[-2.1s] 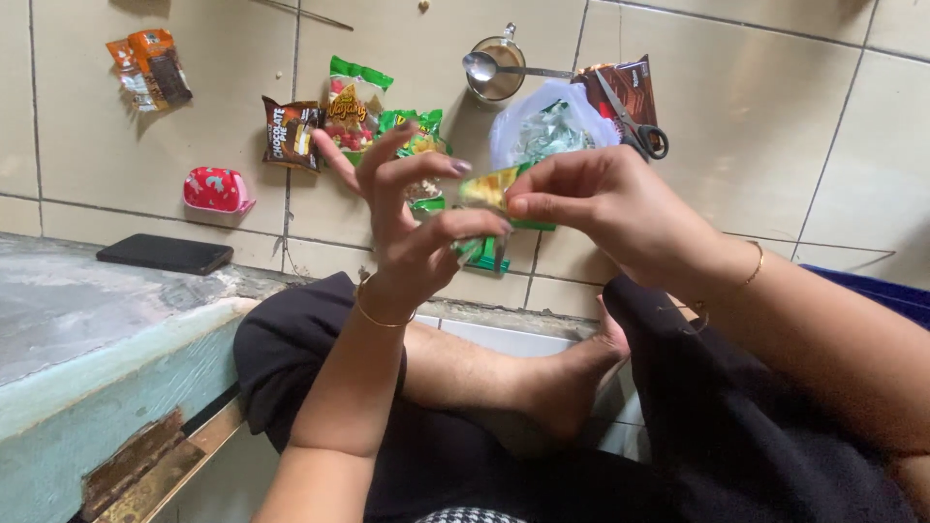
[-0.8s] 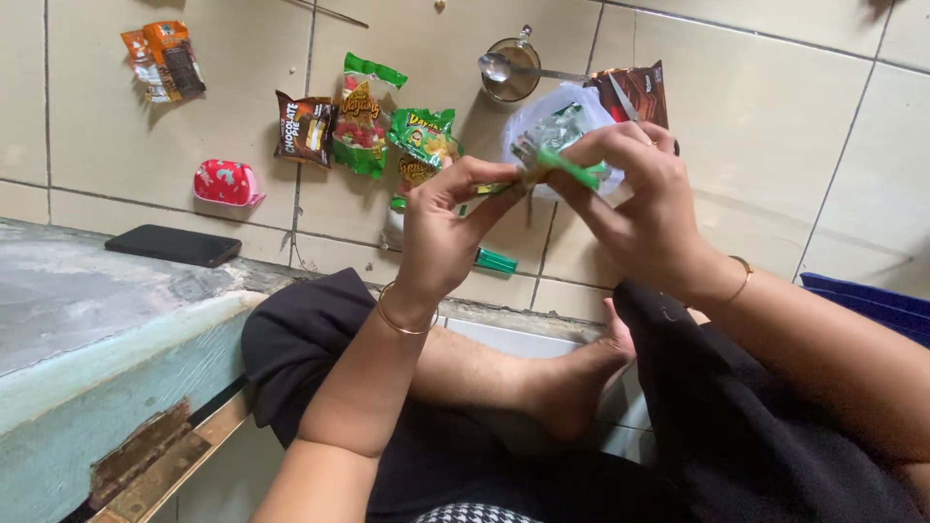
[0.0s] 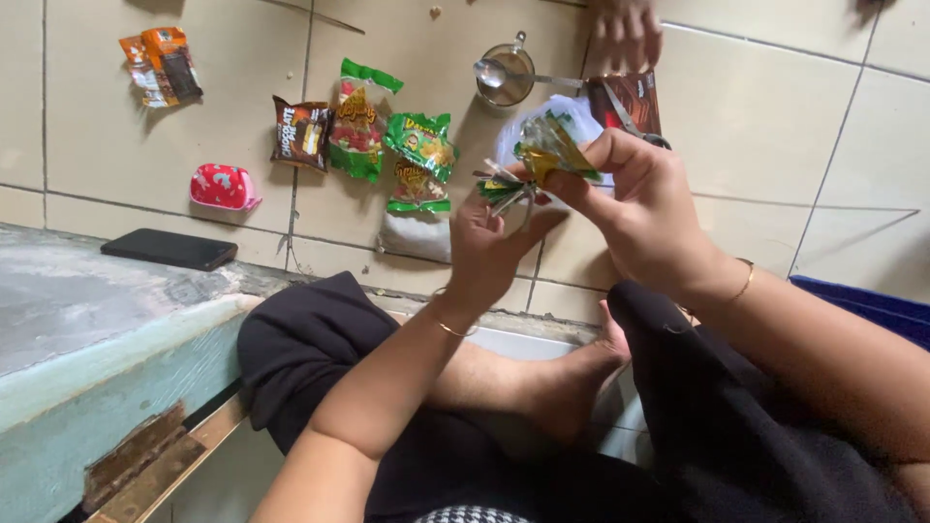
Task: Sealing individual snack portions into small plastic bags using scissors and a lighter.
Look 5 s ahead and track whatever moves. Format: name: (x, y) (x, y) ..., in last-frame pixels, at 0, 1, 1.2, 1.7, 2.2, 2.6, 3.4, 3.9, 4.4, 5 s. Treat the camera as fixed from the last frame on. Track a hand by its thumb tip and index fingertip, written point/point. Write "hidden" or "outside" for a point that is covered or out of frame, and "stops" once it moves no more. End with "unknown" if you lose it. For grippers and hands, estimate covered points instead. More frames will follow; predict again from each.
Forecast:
fringed green and gold wrapper on a thin stick: (532, 171) (519, 179) (519, 182) (508, 197) (502, 209) (511, 214) (517, 211) (529, 197) (522, 212) (521, 212)
left hand: (564, 233)/(544, 174) (514, 216)/(499, 190) (516, 211)/(498, 194) (515, 220)/(496, 210) (511, 218)/(502, 220) (509, 205)/(502, 206) (514, 199)/(503, 193) (506, 208)/(483, 181) (547, 224)/(526, 193) (553, 230)/(521, 207)
right hand: (555, 181)/(568, 180) (544, 197)/(586, 167) (550, 196)/(581, 172) (544, 214)/(543, 201) (530, 229)/(532, 209) (533, 219)/(536, 206) (540, 208)/(531, 195) (555, 206)/(562, 188) stops

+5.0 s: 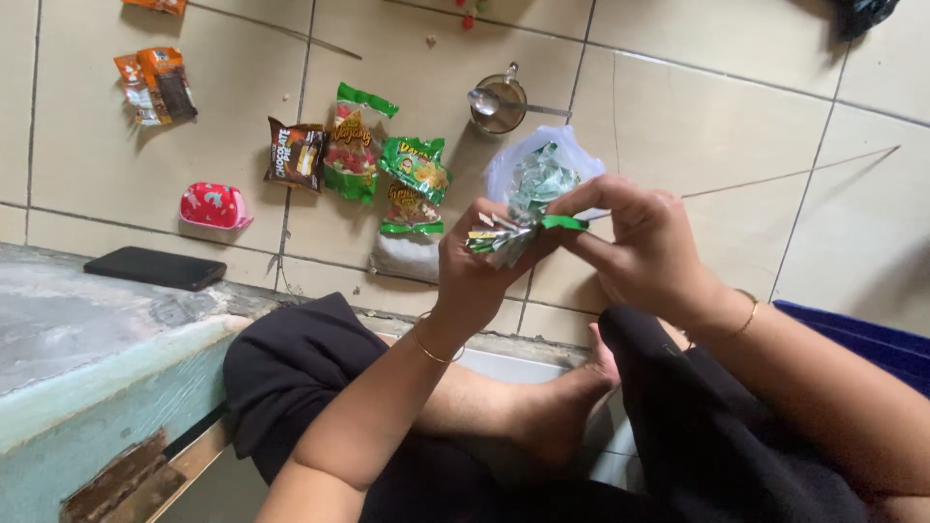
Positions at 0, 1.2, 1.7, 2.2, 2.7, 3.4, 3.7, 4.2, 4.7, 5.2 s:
fringed green and gold wrapper on a thin stick: (519, 232) (511, 241) (504, 226) (510, 262) (501, 245) (510, 251) (510, 257) (515, 260) (503, 231) (497, 267)
left hand: (550, 251)/(519, 228) (535, 248)/(523, 242) (525, 233)/(505, 217) (520, 255)/(511, 253) (515, 245)/(506, 249) (525, 263)/(512, 259) (524, 261)/(508, 260) (533, 282)/(521, 265) (552, 283)/(526, 223) (522, 259)/(504, 253)
right hand: (556, 233)/(557, 216) (551, 245)/(550, 238) (548, 229)/(564, 222) (549, 268)/(550, 263) (547, 264)/(542, 252) (562, 261)/(551, 248) (563, 272)/(551, 262) (563, 262)/(556, 256) (559, 245)/(564, 229) (556, 263)/(555, 246)

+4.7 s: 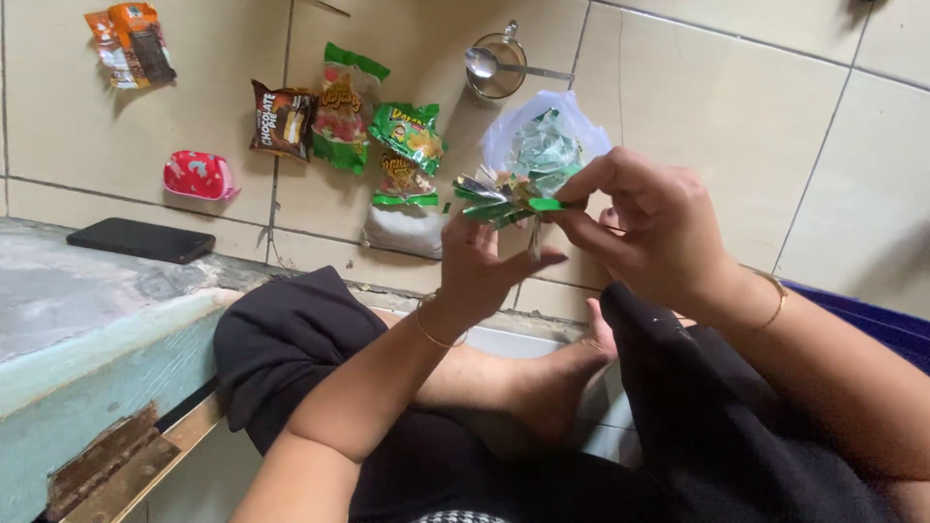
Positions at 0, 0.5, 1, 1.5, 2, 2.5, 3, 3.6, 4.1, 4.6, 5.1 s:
fringed green and gold wrapper on a thin stick: (506, 202) (500, 239) (504, 239) (499, 224) (491, 225) (491, 225) (491, 246) (482, 213) (479, 187) (482, 194) (491, 195)
left hand: (555, 257)/(530, 195) (526, 231)/(508, 223) (530, 246)/(517, 244) (558, 255)/(543, 207) (539, 244)/(522, 237) (525, 239)/(525, 242) (533, 253)/(530, 226) (527, 237)/(499, 190) (516, 224)/(512, 200) (519, 223)/(512, 199) (526, 219)/(519, 197)
right hand: (565, 217)/(570, 200) (561, 235)/(559, 217) (563, 236)/(552, 235) (562, 226)/(564, 213) (555, 243)/(561, 221) (554, 234)/(536, 256) (549, 266)/(527, 276) (542, 241)/(544, 231) (543, 230)/(546, 213) (536, 229)/(540, 209) (549, 224)/(542, 225)

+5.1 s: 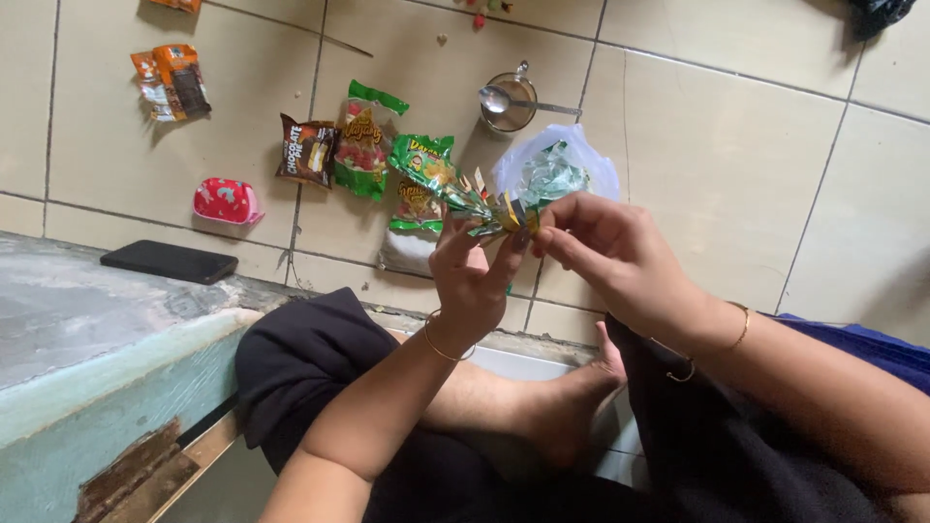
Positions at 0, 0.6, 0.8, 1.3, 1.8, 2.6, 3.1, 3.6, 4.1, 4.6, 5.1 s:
fringed green and gold wrapper on a thin stick: (491, 214) (482, 227) (489, 237) (487, 238) (482, 227) (484, 208) (479, 219) (455, 176) (453, 165) (451, 159) (479, 172)
green lighter: (499, 289) (499, 289) (499, 289) (499, 289) (499, 289) (499, 289) (499, 289) (499, 289) (510, 258) (520, 227) (543, 226)
left hand: (525, 236)/(518, 215) (529, 252)/(517, 231) (536, 253)/(520, 234) (535, 252)/(524, 236) (522, 246)/(507, 226) (518, 224)/(507, 206) (512, 236)/(509, 219) (492, 196)/(488, 176) (492, 178)/(480, 171) (485, 173)/(481, 165) (510, 182)/(511, 176)
right hand: (546, 240)/(540, 242) (544, 243)/(549, 228) (541, 247)/(547, 232) (546, 247)/(552, 232) (544, 244)/(538, 226) (535, 235)/(539, 216) (534, 245)/(536, 226) (498, 306)/(476, 290) (500, 289)/(496, 262) (530, 236)/(515, 234) (549, 204)/(536, 244)

